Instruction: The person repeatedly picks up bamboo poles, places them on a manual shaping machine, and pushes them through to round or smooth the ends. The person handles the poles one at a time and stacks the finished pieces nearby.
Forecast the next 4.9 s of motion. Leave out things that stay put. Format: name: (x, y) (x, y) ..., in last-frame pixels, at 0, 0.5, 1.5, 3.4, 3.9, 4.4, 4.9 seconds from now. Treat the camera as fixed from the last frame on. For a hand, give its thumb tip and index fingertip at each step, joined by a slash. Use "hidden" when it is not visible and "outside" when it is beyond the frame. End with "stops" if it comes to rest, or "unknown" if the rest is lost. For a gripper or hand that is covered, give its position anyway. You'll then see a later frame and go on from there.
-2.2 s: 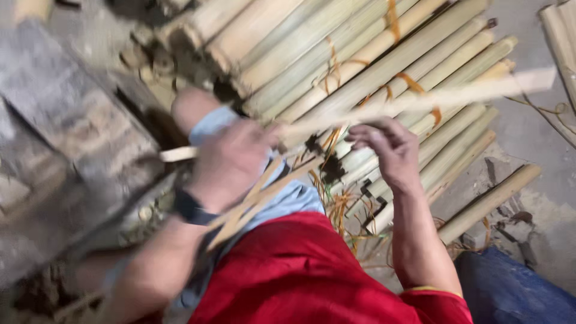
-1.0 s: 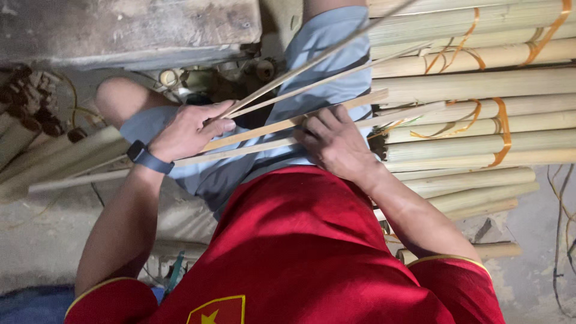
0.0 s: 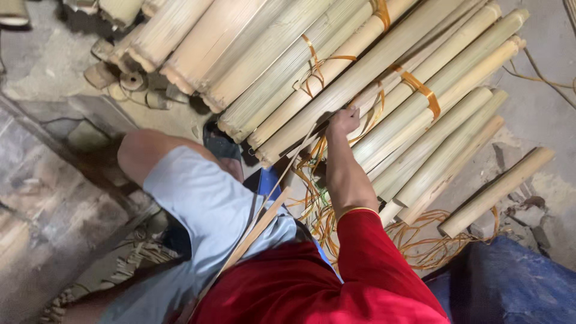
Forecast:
thick pale bamboo pole: hidden hidden (457, 82) (77, 253) (17, 126) outside outside
long flat bamboo strip: (248, 234) (245, 244) (166, 269) stops
short flat bamboo strip: (243, 248) (241, 254) (180, 244) stops
left hand: (188, 298)/(192, 273) (192, 319)/(196, 294) (143, 306)/(97, 266) outside unknown
right hand: (358, 101)/(358, 99) (343, 91)/(341, 97) (465, 50)/(465, 29) (112, 119)/(114, 109) outside unknown

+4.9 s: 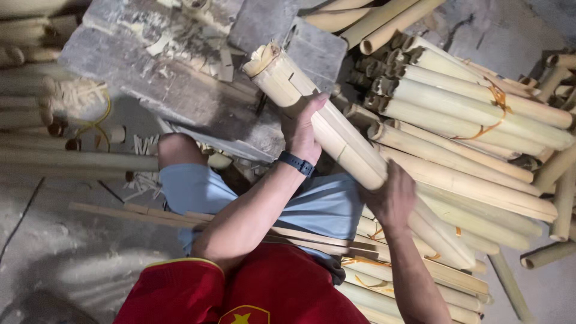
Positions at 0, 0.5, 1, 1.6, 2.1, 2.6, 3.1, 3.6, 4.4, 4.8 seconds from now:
thick pale bamboo pole: (360, 160) (384, 152) (383, 129) (395, 131) (406, 130) (408, 126) (407, 130) (385, 181) (356, 166) (365, 183)
left hand: (324, 100)/(308, 91) (317, 147)/(327, 113) (313, 104)/(327, 74) (331, 124)/(338, 78) (329, 120)/(341, 86) (333, 119)/(345, 79) (331, 124)/(338, 80) (238, 66)/(221, 59) (289, 132)/(254, 98) (255, 137)/(238, 131)
right hand: (357, 185)/(389, 154) (377, 168)/(390, 140) (379, 153)/(388, 120) (385, 156)/(399, 130) (390, 152)/(407, 125) (393, 148)/(407, 124) (393, 153)/(404, 129) (385, 202)/(393, 168) (382, 176)/(380, 161) (415, 194)/(424, 187)

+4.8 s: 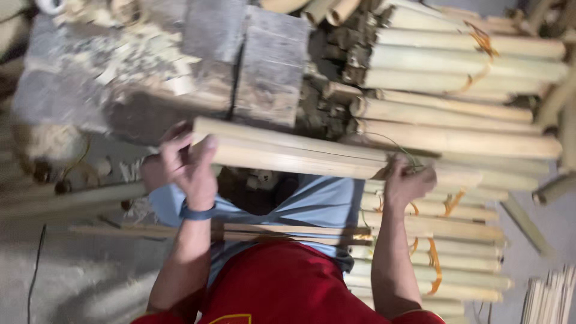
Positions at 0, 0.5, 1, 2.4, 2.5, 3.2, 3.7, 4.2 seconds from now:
thick pale bamboo pole: (347, 162) (462, 186) (417, 127) (339, 105) (334, 103) (377, 146) (377, 117) (375, 107)
left hand: (213, 141)/(192, 139) (286, 120)/(271, 102) (383, 150)/(378, 93) unknown
right hand: (405, 159)/(414, 150) (543, 219)/(538, 203) (445, 193)/(456, 155) outside outside (372, 158)/(380, 129) (375, 137)/(377, 104) (372, 129)/(376, 95)

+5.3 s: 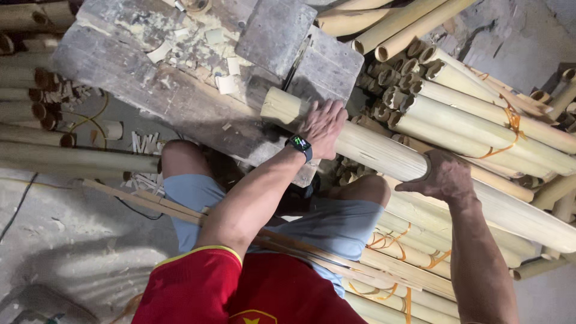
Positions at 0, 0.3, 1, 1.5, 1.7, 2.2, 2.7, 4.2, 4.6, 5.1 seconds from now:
thick pale bamboo pole: (423, 169) (421, 172) (418, 167) (424, 161) (426, 161) (424, 169) (436, 208) hidden hidden hidden
slimmer tan bamboo pole: hidden hidden hidden hidden hidden hidden hidden (428, 187) (455, 186) (458, 206)
left hand: (328, 145)/(342, 115) (340, 150)/(352, 114) (344, 138)/(358, 106) (338, 139)/(351, 107) (338, 145)/(349, 104) (342, 153)/(356, 106) (311, 190)/(328, 149) (402, 189)/(382, 174) (444, 168)/(422, 155) (441, 194)/(434, 182)
right hand: (398, 187)/(422, 158) (398, 189)/(421, 161) (401, 185)/(420, 161) (401, 178)/(424, 152) (402, 175)/(424, 152) (404, 165)/(419, 155) (436, 178)/(445, 194) outside outside outside

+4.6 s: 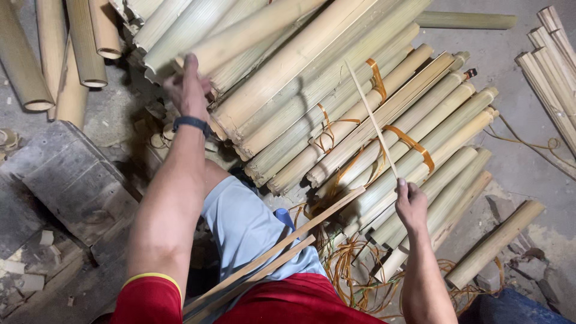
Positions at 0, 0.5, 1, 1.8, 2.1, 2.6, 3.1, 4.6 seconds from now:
slimmer tan bamboo pole: (261, 29) (278, 47) (235, 173) (228, 172) (218, 142) (173, 131) (160, 123) (153, 105)
thin pale bamboo strip: (396, 178) (396, 181) (243, 192) (215, 169) (202, 157) (176, 137) (148, 114) (143, 92)
left hand: (197, 53)/(186, 66) (213, 81)/(211, 75) outside/(94, 317) (84, 323)/(82, 314) (63, 267)/(32, 270) (130, 189)/(74, 179) (112, 185)/(61, 171) (104, 172)/(67, 151)
right hand: (400, 178)/(396, 190) (398, 184)/(395, 185) (247, 202)/(244, 178) (233, 172)/(213, 161) (235, 146)/(214, 130) (207, 129)/(179, 109) (205, 126)/(174, 98) (183, 123)/(168, 80)

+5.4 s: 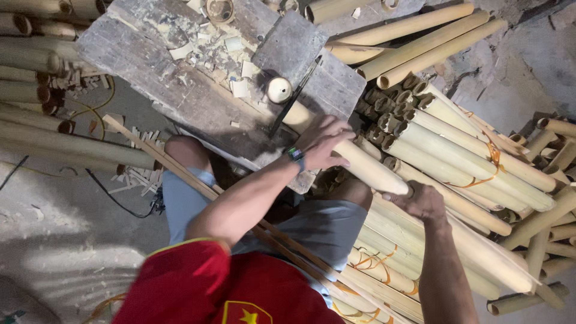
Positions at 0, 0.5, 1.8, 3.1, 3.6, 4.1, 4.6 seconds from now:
slimmer tan bamboo pole: (405, 189) (360, 206) (440, 272) (493, 245) (353, 196) (388, 203) (393, 194)
thin pale bamboo strip: (419, 187) (369, 195) (444, 268) hidden (357, 190) (392, 197) (397, 186)
long flat bamboo strip: (243, 216) (243, 216) (243, 216) (212, 245) (210, 236) stops
short flat bamboo strip: (252, 229) (252, 229) (252, 229) (249, 260) (256, 257) stops
round bamboo end offcut: (279, 90) (279, 90) (280, 102) hidden hidden hidden hidden
left hand: (347, 166)/(352, 131) (285, 164)/(255, 125) (275, 112)/(289, 78) (274, 254)/(271, 232) (337, 159)/(339, 146) (336, 184)/(338, 163) (339, 171)/(351, 137)
right hand: (381, 198)/(402, 186) (376, 207)/(378, 197) (478, 310)/(473, 300) (504, 260)/(524, 233) (374, 233)/(366, 204) (376, 215)/(395, 193) (385, 207)/(397, 183)

